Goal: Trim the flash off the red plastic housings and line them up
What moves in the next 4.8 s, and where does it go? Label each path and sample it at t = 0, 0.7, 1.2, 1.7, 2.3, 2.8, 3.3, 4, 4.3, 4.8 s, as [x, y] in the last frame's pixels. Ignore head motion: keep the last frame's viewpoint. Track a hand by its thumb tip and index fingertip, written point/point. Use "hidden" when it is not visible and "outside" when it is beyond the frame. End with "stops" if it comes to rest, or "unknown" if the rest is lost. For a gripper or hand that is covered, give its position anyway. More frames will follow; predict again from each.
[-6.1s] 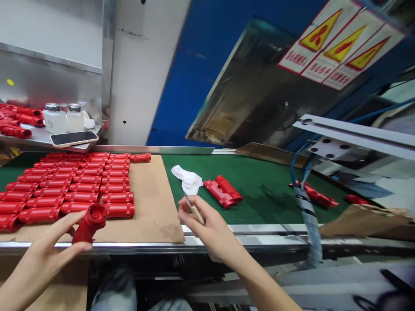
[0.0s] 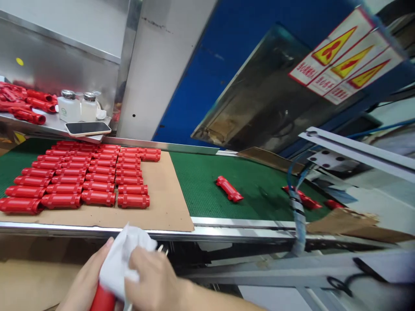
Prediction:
red plastic housing: hidden [90, 291] [88, 292] [85, 285] [91, 284] [114, 287] [125, 289] [119, 288] [96, 273] [98, 277]
white wiping cloth: [123, 259] [127, 280] [120, 260] [116, 245] [132, 261] [139, 277] [139, 287] [142, 277] [142, 271] [133, 262]
trimming knife with pale handle: [158, 254] [152, 265] [139, 269] [137, 249] [147, 267] [157, 274] [165, 274] [165, 279] [156, 293] [189, 263]
right hand: [121, 287]/[123, 289] [117, 280]/[120, 285] [100, 296]/[107, 301] [101, 275]/[104, 276] [121, 280]/[115, 291] [136, 288]/[123, 298] [136, 297]/[132, 298] [126, 291]/[125, 295] [139, 274]/[138, 280] [107, 279]/[118, 286]

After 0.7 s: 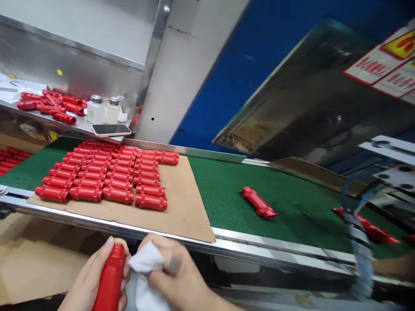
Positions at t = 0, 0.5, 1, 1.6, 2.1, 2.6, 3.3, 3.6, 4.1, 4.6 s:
red plastic housing: [110, 280] [108, 281] [105, 274] [110, 274] [131, 281] [142, 287] [137, 284] [115, 264] [117, 269] [124, 275]
white wiping cloth: [145, 276] [138, 258] [133, 242] [149, 260] [156, 277] [154, 288] [157, 279] [158, 273] [148, 262] [211, 245]
trimming knife with pale handle: [171, 267] [156, 270] [154, 249] [164, 269] [175, 278] [182, 282] [182, 287] [173, 298] [210, 274] [249, 249]
left hand: [119, 235]/[125, 261] [116, 238]/[122, 262] [114, 229]/[119, 243] [120, 231]/[124, 249] [140, 236]/[142, 262] [145, 242]/[151, 267] [142, 240]/[146, 265] [118, 221]/[127, 234] [127, 229]/[133, 257] [118, 232]/[127, 243]
right hand: [137, 275]/[138, 280] [119, 287]/[123, 295] [119, 267]/[121, 269] [139, 276]/[131, 287] [154, 287]/[140, 295] [151, 298]/[147, 298] [141, 290]/[140, 294] [156, 275]/[154, 281] [124, 274]/[133, 283] [208, 238]/[193, 247]

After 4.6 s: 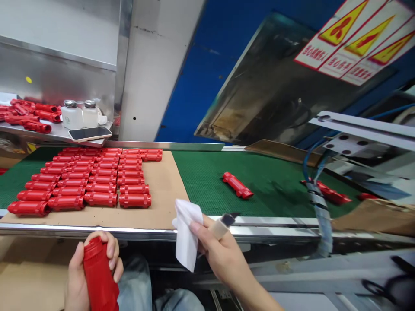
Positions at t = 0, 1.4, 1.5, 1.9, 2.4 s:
red plastic housing: [101, 276] [122, 281] [123, 282] [128, 288] [130, 289]
white wiping cloth: [187, 232] [152, 273] [154, 288] [144, 286] [223, 170]
trimming knife with pale handle: [219, 228] [162, 249] [168, 254] [148, 259] [221, 163]
left hand: [93, 235]/[106, 244] [121, 234]/[129, 245] [122, 235]/[130, 244] [122, 240]/[128, 243] [124, 241]/[143, 254]
right hand: [183, 225]/[173, 236] [142, 252]/[137, 261] [136, 276]/[139, 270] [117, 291]/[133, 265] [214, 167]/[228, 160]

